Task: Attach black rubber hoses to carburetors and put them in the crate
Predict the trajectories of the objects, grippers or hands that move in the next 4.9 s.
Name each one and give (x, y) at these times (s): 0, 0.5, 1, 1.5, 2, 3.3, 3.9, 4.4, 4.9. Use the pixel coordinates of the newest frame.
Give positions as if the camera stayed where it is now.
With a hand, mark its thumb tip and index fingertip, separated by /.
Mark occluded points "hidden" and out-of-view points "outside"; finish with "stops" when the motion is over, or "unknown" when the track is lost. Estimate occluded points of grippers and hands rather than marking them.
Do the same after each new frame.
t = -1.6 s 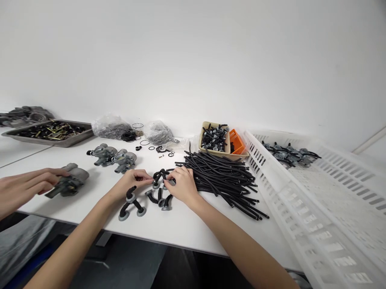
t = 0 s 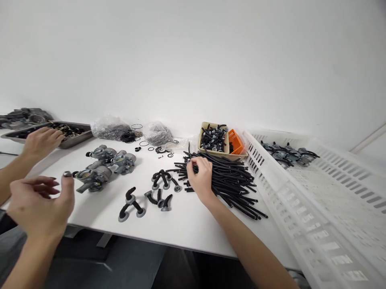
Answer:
gray metal carburetor: (95, 177) (82, 185) (151, 200) (218, 215) (213, 215) (232, 219) stops
short curved black hose with metal cap: hidden hidden hidden (223, 141) (231, 129) (258, 210) stops
right hand: (190, 162)/(187, 165) (189, 168)/(186, 172) (214, 163)/(209, 166) (219, 142)/(219, 143) (236, 126)/(233, 131) (258, 208)/(259, 208) (253, 208)/(254, 207) (252, 213)/(247, 200) (252, 213)/(246, 202)

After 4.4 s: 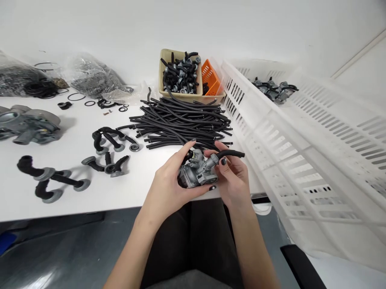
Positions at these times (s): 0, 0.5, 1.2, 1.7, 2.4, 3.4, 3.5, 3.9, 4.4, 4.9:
right hand: (220, 157)/(216, 143) (220, 157)/(214, 147) (217, 157)/(213, 154) (212, 158)/(214, 153) (220, 158)/(212, 154) (210, 159)/(211, 155) (211, 159)/(210, 156) (219, 162)/(216, 159) (213, 160)/(212, 153) (210, 159)/(209, 156)

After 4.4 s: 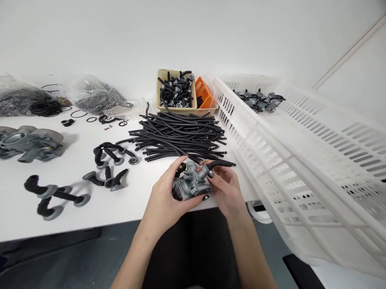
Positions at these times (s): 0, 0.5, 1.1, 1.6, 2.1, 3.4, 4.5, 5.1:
right hand: (207, 172)/(206, 165) (204, 171)/(204, 168) (212, 175)/(212, 174) (205, 172)/(204, 165) (211, 175)/(207, 170) (204, 174)/(202, 165) (202, 177)/(204, 168) (207, 176)/(203, 170)

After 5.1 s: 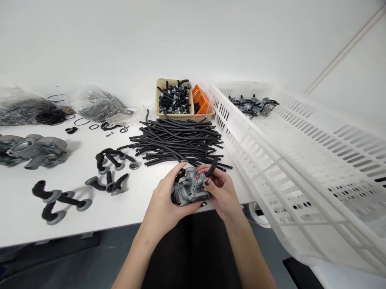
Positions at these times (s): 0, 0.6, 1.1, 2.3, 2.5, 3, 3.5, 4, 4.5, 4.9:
gray metal carburetor: (189, 188) (189, 186) (188, 185) (178, 192) (178, 192) (176, 192) (162, 180) (140, 183) (141, 179) (147, 178)
short curved black hose with metal cap: (212, 169) (210, 169) (213, 169) (196, 166) (197, 168) (194, 164) (161, 149) (127, 148) (124, 152) (128, 150)
long black rubber hose: hidden hidden hidden hidden hidden hidden hidden (173, 152) (190, 150) (234, 167)
left hand: (195, 198)/(186, 163) (195, 197)/(186, 163) (194, 195)/(186, 162) (182, 194)/(177, 163) stops
right hand: (203, 178)/(199, 173) (212, 171)/(202, 164) (206, 169)/(206, 169) (191, 170)/(193, 166) (195, 168)/(191, 165) (193, 166)/(192, 160) (159, 202)/(166, 149) (175, 155)/(169, 151) (186, 149)/(189, 152) (204, 171)/(210, 167)

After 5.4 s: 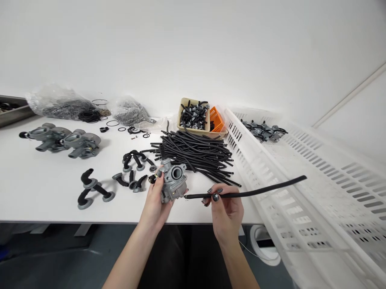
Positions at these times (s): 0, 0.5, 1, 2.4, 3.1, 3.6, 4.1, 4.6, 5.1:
gray metal carburetor: (173, 181) (176, 181) (175, 182) (185, 204) (183, 191) (178, 182) (176, 183) (177, 182) (182, 185)
short curved black hose with metal cap: (164, 156) (168, 154) (168, 154) (193, 173) (185, 160) (185, 159) (181, 158) (180, 156) (188, 161)
long black rubber hose: (247, 193) (250, 194) (259, 211) (193, 187) (180, 187) (190, 195) (187, 195) (190, 192) (193, 194)
left hand: (165, 171)/(166, 164) (170, 173)/(170, 166) (170, 171)/(168, 167) (176, 177)/(184, 180) (178, 179)/(180, 168) (182, 179)/(171, 168) (179, 177)/(170, 167) (180, 176)/(172, 167) (184, 177)/(178, 169)
right hand: (214, 193)/(216, 195) (194, 192)/(193, 204) (189, 195)/(188, 205) (199, 213)/(198, 176) (209, 185)/(210, 171) (204, 207)/(193, 201) (201, 201)/(191, 201) (200, 195)/(201, 187) (192, 191)/(196, 169)

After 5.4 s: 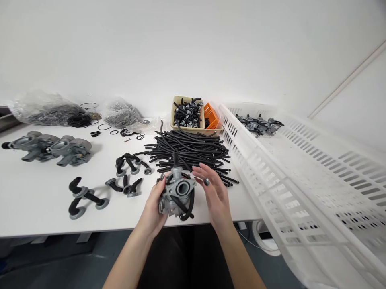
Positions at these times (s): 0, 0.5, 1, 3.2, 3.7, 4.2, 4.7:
gray metal carburetor: (177, 194) (178, 204) (178, 204) (258, 128) (262, 132) stops
short curved black hose with metal cap: (176, 160) (183, 168) (185, 168) hidden hidden hidden hidden
long black rubber hose: (183, 207) (178, 225) (178, 225) (260, 131) hidden hidden hidden
left hand: (168, 175)/(176, 170) (170, 177)/(181, 178) (171, 178)/(182, 177) unknown
right hand: (205, 178)/(200, 164) (181, 168)/(179, 166) (182, 170)/(181, 169) (261, 130)/(259, 124) (296, 126)/(293, 110) (231, 216)/(221, 205) (214, 185)/(209, 184)

